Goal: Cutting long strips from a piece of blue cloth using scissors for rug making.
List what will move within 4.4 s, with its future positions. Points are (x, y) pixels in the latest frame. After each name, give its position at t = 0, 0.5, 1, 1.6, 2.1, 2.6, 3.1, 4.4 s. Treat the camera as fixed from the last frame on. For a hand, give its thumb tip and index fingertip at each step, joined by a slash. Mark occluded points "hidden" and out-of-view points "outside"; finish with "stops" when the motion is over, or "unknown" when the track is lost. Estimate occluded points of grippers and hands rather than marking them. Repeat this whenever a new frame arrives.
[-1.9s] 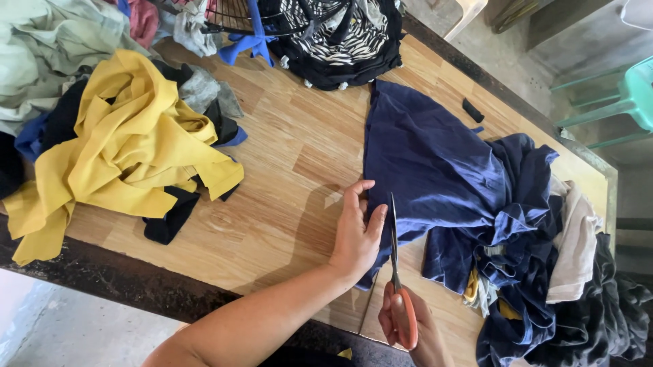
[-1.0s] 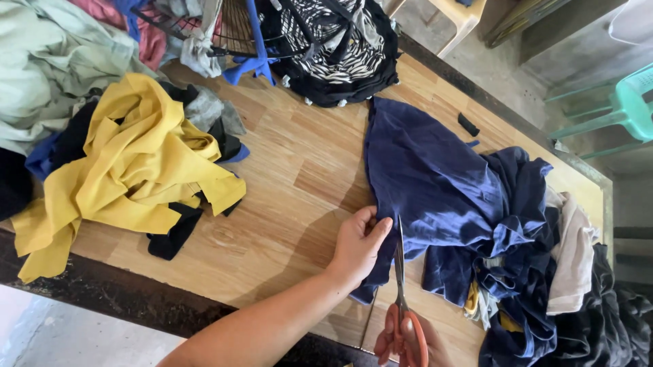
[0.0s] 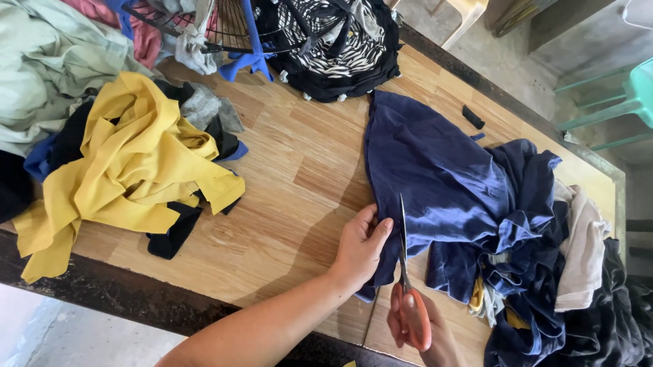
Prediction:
orange-handled scissors: (405, 279) (406, 270) (409, 285) (407, 273) (403, 269) (402, 277) (401, 263) (402, 263)
large navy blue cloth: (449, 178) (448, 179) (448, 178) (448, 183) (446, 183) (444, 183) (441, 182) (436, 185)
left hand: (393, 219)/(396, 210) (395, 225)/(396, 215) (391, 206)/(386, 203) (391, 216)/(398, 215) (396, 222)/(402, 218) (385, 196)/(380, 197) (387, 204)/(383, 200) (383, 203)/(377, 192)
right hand: (412, 292)/(392, 304) (416, 285)/(389, 295) (412, 298)/(401, 317) (415, 287)/(398, 307) (413, 280)/(393, 301) (407, 290)/(396, 310) (413, 272)/(390, 293) (408, 274)/(395, 293)

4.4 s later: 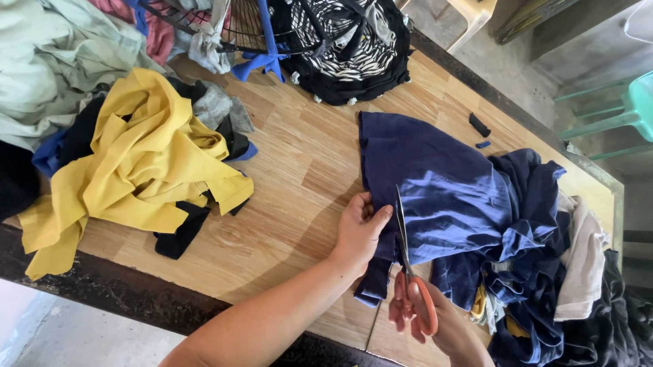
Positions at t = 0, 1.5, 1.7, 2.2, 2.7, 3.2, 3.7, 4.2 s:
orange-handled scissors: (407, 268) (405, 262) (411, 278) (492, 176) (497, 232) (403, 281) (391, 233) (388, 226)
large navy blue cloth: (444, 192) (438, 192) (439, 192) (440, 206) (448, 203) (447, 206) (447, 201) (441, 196)
long navy blue cloth strip: (381, 260) (377, 249) (375, 245) (376, 248) (367, 243) (365, 244) (364, 243) (362, 238)
left hand: (391, 207)/(383, 196) (381, 188)/(373, 176) (376, 191)/(370, 173) (378, 197)/(385, 183) (384, 167)/(384, 173) (376, 166)/(374, 169) (370, 173)/(369, 159) (364, 172)/(362, 156)
right hand: (413, 280)/(398, 298) (408, 269)/(399, 290) (408, 299)/(401, 305) (480, 195)/(460, 190) (479, 252)/(460, 237) (420, 301)/(392, 311) (402, 244)/(375, 250) (394, 236)/(377, 253)

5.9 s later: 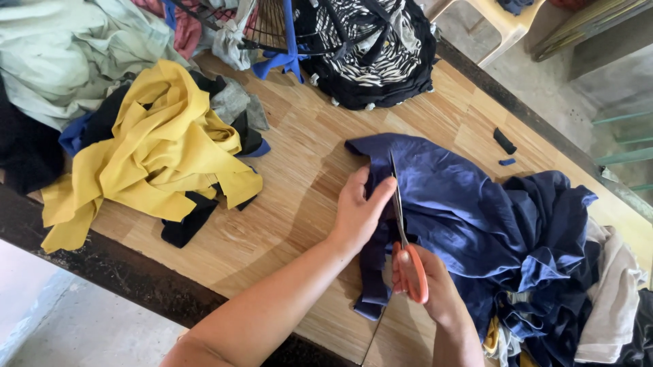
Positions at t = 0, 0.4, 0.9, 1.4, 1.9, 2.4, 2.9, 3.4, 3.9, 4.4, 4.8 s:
orange-handled scissors: (403, 238) (406, 255) (410, 237) (411, 237) (413, 243) (412, 241) (411, 238) (411, 245) (416, 242) (410, 248) (412, 250)
left hand: (391, 180)/(389, 169) (379, 170)/(383, 159) (387, 183)/(386, 164) (391, 189)/(390, 165) (393, 183)/(386, 164) (391, 189)/(391, 171) (393, 198)/(393, 172) (384, 178)/(387, 169) (396, 189)/(398, 182) (390, 188)/(399, 188) (384, 182)/(391, 181)
right hand: (403, 249)/(393, 266) (407, 268)/(395, 281) (423, 255)/(399, 269) (422, 255)/(401, 268) (416, 261)/(407, 271) (423, 262)/(400, 270) (423, 257)/(400, 267) (416, 266)/(403, 273) (428, 263)/(406, 263) (420, 276)/(400, 274) (425, 276)/(402, 275)

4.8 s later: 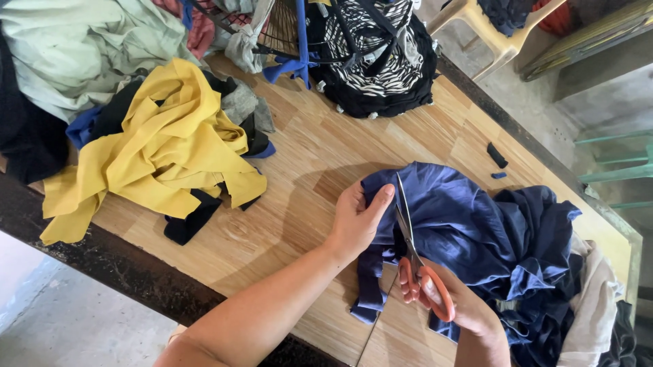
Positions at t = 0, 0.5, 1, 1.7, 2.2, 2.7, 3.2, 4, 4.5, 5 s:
orange-handled scissors: (414, 255) (414, 243) (412, 250) (414, 245) (417, 241) (515, 228) (523, 235) (586, 275) (597, 279) (577, 271)
large navy blue cloth: (467, 224) (469, 227) (469, 227) (474, 233) (475, 235) (479, 209) (479, 209) (479, 213) (481, 204) (476, 205)
long navy blue cloth strip: (373, 253) (377, 255) (374, 256) (374, 268) (377, 270) (434, 233) (428, 261) (512, 231) stops
left hand: (392, 187)/(397, 187) (400, 200)/(405, 202) (388, 189)/(393, 197) (407, 209)/(414, 221) (411, 216)/(414, 229) (326, 126)/(339, 129) (431, 137)/(427, 102) (427, 194)/(437, 178) (476, 133)/(470, 110) (480, 186)/(462, 180)
right hand: (426, 281)/(402, 280) (425, 267)/(400, 266) (417, 271)/(399, 268) (426, 275)/(393, 272) (420, 265)/(400, 272) (488, 221)/(482, 222) (498, 230)/(487, 230) (567, 270)/(540, 257) (585, 270)/(557, 260) (546, 257)/(536, 258)

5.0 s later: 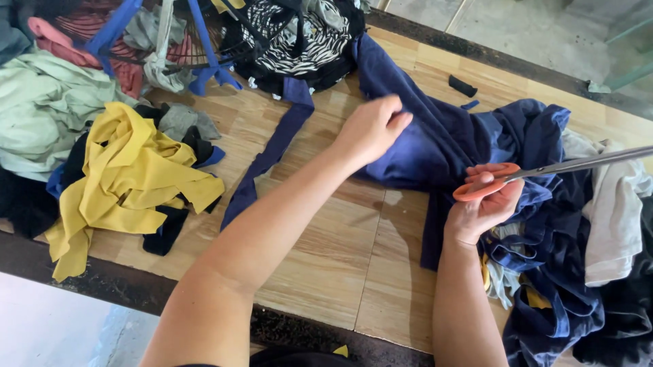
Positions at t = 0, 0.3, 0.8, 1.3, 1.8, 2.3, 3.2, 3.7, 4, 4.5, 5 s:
orange-handled scissors: (531, 172) (518, 170) (462, 164) (431, 174) (416, 206) (412, 216) (415, 130) (418, 131) (418, 131) (413, 160) (372, 282)
large navy blue cloth: (439, 141) (438, 133) (433, 136) (428, 141) (428, 153) (425, 147) (439, 141) stops
left hand: (409, 121)/(394, 121) (364, 63)/(369, 54) (351, 158)/(332, 149) (354, 164)/(340, 154) (352, 167)/(352, 165) (361, 199)/(360, 190) (416, 273)/(407, 211) (439, 263)/(458, 221) (416, 302)/(433, 283) (349, 189)/(342, 177) (350, 173)/(348, 157)
right hand: (490, 169)/(487, 173) (476, 166)/(480, 176) (424, 174)/(436, 176) (408, 188)/(418, 182) (414, 214)/(425, 218) (408, 239)/(384, 239) (436, 142)/(385, 146) (434, 142)/(385, 144) (437, 140)/(387, 145) (414, 178)/(386, 183) (388, 293)/(357, 316)

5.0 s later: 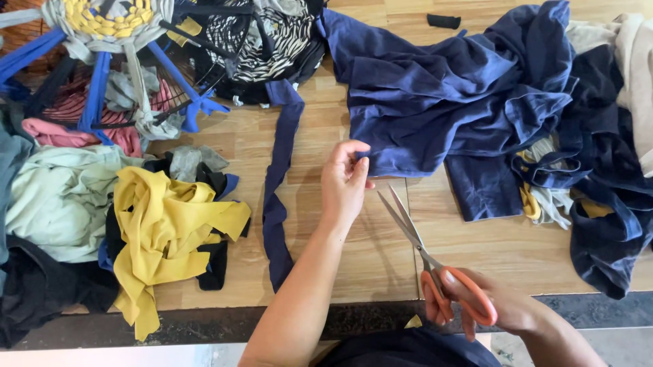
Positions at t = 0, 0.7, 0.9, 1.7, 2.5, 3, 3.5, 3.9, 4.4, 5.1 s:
orange-handled scissors: (426, 259) (407, 213) (410, 216) (415, 207) (427, 231) (423, 229) (424, 224) (433, 235) (430, 243) (432, 238)
large navy blue cloth: (449, 94) (446, 96) (447, 96) (448, 92) (447, 94) (442, 97) (442, 98) (440, 99) stops
left hand: (367, 159)/(360, 144) (389, 176)/(379, 148) (388, 174)/(377, 146) (396, 180)/(386, 148) (391, 169)/(411, 180) (401, 188)/(414, 188) (405, 196)/(419, 185) (394, 172)/(390, 157) (389, 176)/(381, 153) (396, 190)/(382, 152)
right hand: (446, 266)/(423, 295) (417, 225)/(394, 246) (417, 224)/(402, 248) (423, 217)/(412, 245) (440, 244)/(418, 262) (435, 242)/(411, 255) (437, 236)/(422, 266) (439, 247)/(435, 270) (442, 253)/(429, 277) (437, 250)/(433, 275)

